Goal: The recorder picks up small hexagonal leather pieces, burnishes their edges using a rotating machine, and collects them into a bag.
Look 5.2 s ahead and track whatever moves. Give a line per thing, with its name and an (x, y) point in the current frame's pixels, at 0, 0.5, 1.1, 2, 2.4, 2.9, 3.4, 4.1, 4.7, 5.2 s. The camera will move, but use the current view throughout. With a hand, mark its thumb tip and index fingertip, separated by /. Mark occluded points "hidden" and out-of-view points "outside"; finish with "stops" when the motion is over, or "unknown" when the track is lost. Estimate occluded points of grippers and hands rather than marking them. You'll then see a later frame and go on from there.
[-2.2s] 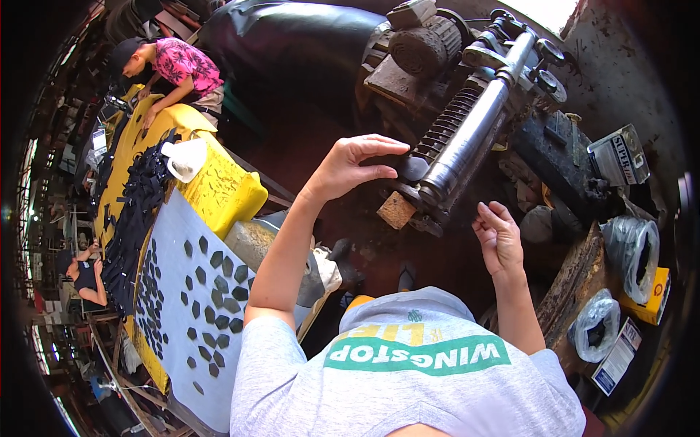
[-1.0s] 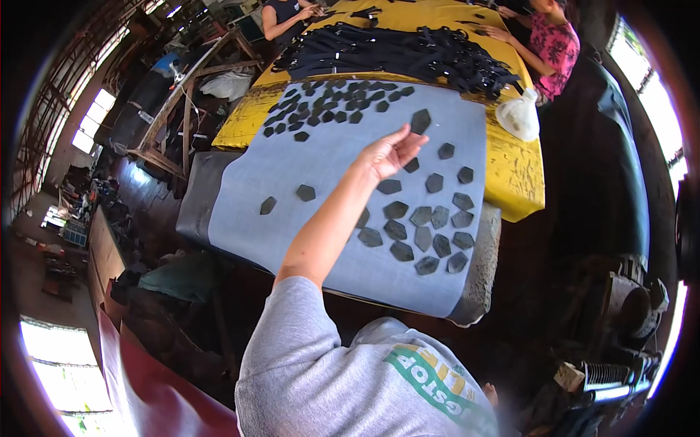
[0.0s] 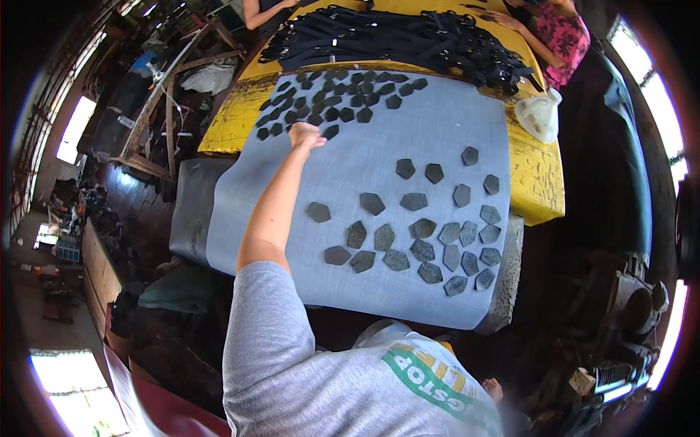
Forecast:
stack of black leather pieces: hidden hidden hidden hidden hidden outside hidden (550, 417) (534, 387) (522, 374)
left hand: (314, 130)/(319, 131) (424, 131)/(423, 126) (570, 306)/(573, 298) (550, 335)/(554, 332) (543, 332)/(554, 319) (540, 349)/(541, 345) (537, 371)/(538, 367) (569, 410)/(564, 412) (551, 369)/(551, 378) (544, 348)/(539, 366)
right hand: (494, 380)/(495, 377) (521, 396)/(522, 398) unknown

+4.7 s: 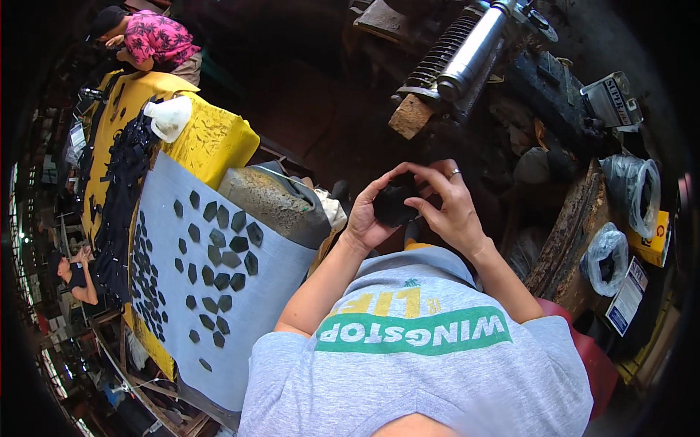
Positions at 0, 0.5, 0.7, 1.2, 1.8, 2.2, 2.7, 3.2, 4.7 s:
stack of black leather pieces: (395, 202) (372, 213) (367, 212) (351, 194) (361, 192) (334, 160) (362, 95) hidden (425, 161)
small dark leather piece: hidden hidden hidden hidden hidden (478, 126) (467, 105) (418, 76) (468, 77)
left hand: (382, 170)/(409, 163) (349, 176)/(383, 180) (361, 192)/(377, 181) (356, 184)/(362, 167) (350, 156)/(364, 167) (320, 115)/(335, 148) (386, 70)/(391, 53) (410, 88)/(423, 61) (442, 88)/(481, 99)
right hand: (410, 207)/(413, 172) (391, 211)/(393, 198) (389, 196)/(383, 180) (370, 212)/(365, 200) (385, 213)/(370, 206) (500, 136)/(499, 120) (488, 109)/(479, 96) (507, 129)/(505, 121) (487, 121)/(497, 125)

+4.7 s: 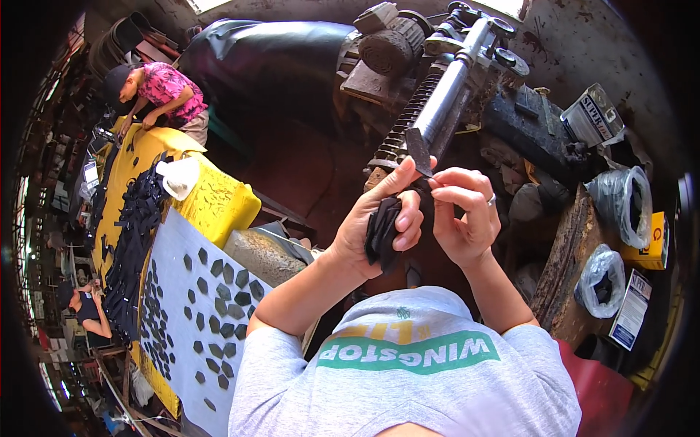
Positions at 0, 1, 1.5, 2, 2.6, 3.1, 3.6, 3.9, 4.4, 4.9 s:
stack of black leather pieces: (383, 231) hidden hidden (253, 221) (178, 318) stops
small dark leather piece: (418, 150) (396, 150) (390, 148) (250, 166) (161, 302) stops
left hand: (393, 166)/(433, 166) (365, 152)/(369, 126) (377, 160)/(387, 140) (246, 181)/(273, 173) (162, 303)/(174, 298) (166, 304)/(173, 298) (167, 305)/(176, 297) (167, 303)/(175, 303) (174, 306)/(176, 301) (169, 308)/(171, 302)
right hand: (439, 187)/(443, 191) (457, 168)/(467, 166) (477, 190)/(486, 189) (433, 233)/(435, 229) (393, 241)/(392, 239) (396, 250)/(395, 250) (389, 252)/(387, 253) (389, 253)/(388, 253) (395, 255)/(393, 256) (347, 255)/(346, 254)

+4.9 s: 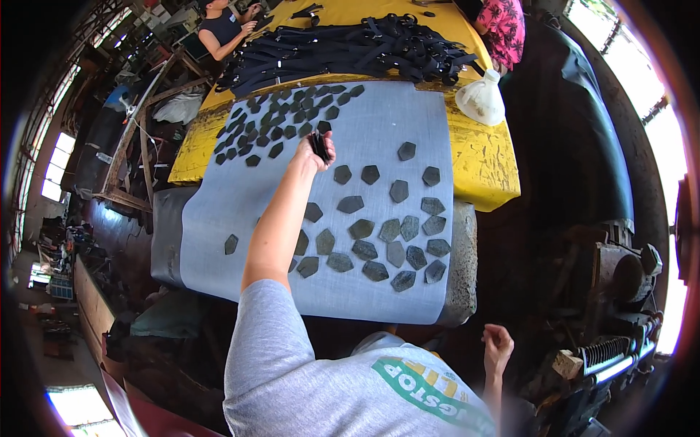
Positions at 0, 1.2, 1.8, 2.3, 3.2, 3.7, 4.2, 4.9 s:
stack of black leather pieces: (318, 147) (447, 309) (460, 360) (466, 388) (436, 353) (445, 350) (417, 353) (495, 413)
small dark leather piece: hidden hidden hidden hidden (448, 340) (447, 339) (440, 356) outside
left hand: (314, 131)/(327, 133) (468, 290)/(462, 305) (473, 360)/(472, 371) (486, 386)/(483, 389) (444, 349)/(435, 355) (450, 349)/(444, 349) (431, 348)/(423, 353) (510, 410)/(508, 417)
right hand: (487, 330)/(488, 329) (432, 334)/(424, 334) (468, 376)/(477, 371) (491, 419)/(500, 409) (434, 345)/(442, 345) (445, 340)/(450, 340) (437, 355)/(439, 356) outside

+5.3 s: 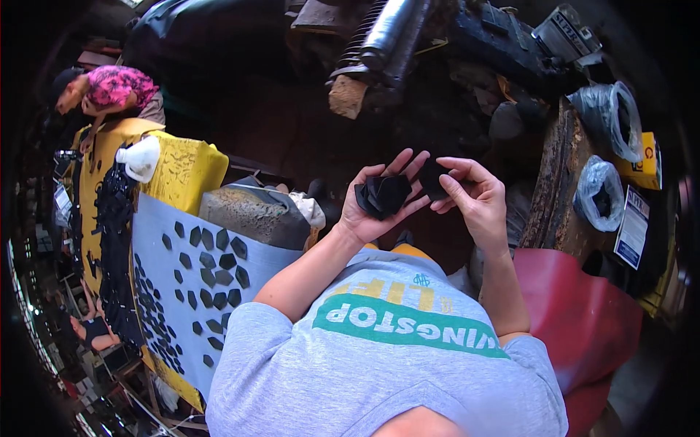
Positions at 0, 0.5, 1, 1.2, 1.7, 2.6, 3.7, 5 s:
stack of black leather pieces: (383, 194) (343, 213) (337, 209) (332, 208) (328, 210) (345, 215) (337, 209) (336, 207)
left hand: (382, 166)/(410, 151) (338, 181)/(362, 177) (330, 178)/(350, 165) (318, 179)/(342, 154) (306, 186)/(319, 153) (328, 182)/(359, 161) (320, 181)/(340, 156) (316, 182)/(338, 155)
right hand: (443, 180)/(440, 158) (365, 206)/(347, 198) (364, 202)/(348, 196) (365, 179)/(353, 167) (346, 198)/(339, 178) (373, 206)/(333, 196) (363, 181)/(339, 173) (361, 213)/(327, 188)

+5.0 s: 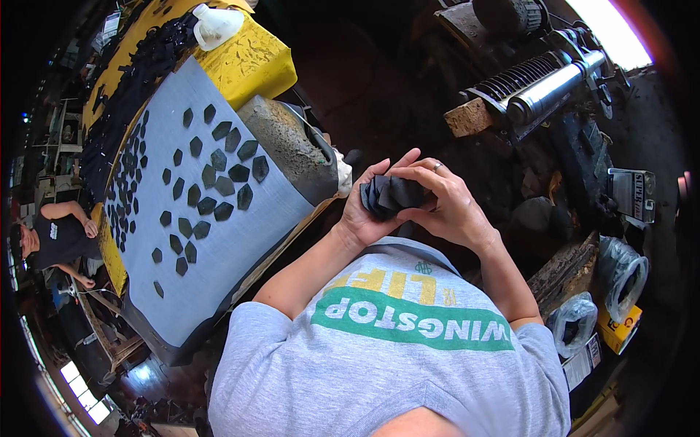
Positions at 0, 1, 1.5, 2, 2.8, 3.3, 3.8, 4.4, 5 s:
stack of black leather pieces: (390, 196) (382, 192) (381, 192) (381, 192) (382, 191) (382, 194) (384, 190) (372, 178) (370, 172)
left hand: (387, 161)/(419, 151) (378, 157)/(411, 145) (376, 154)/(411, 146) (379, 155)/(414, 146) (378, 155)/(416, 149) (381, 155)/(418, 147) (377, 151)/(418, 145) (359, 144)/(392, 125) (355, 143)/(384, 120)
right hand: (409, 216)/(399, 175) (404, 206)/(393, 165) (408, 207)/(393, 165) (404, 210)/(390, 168) (405, 212)/(385, 175) (404, 214)/(381, 177) (415, 205)/(393, 164) (400, 177)/(404, 143) (386, 182)/(390, 146)

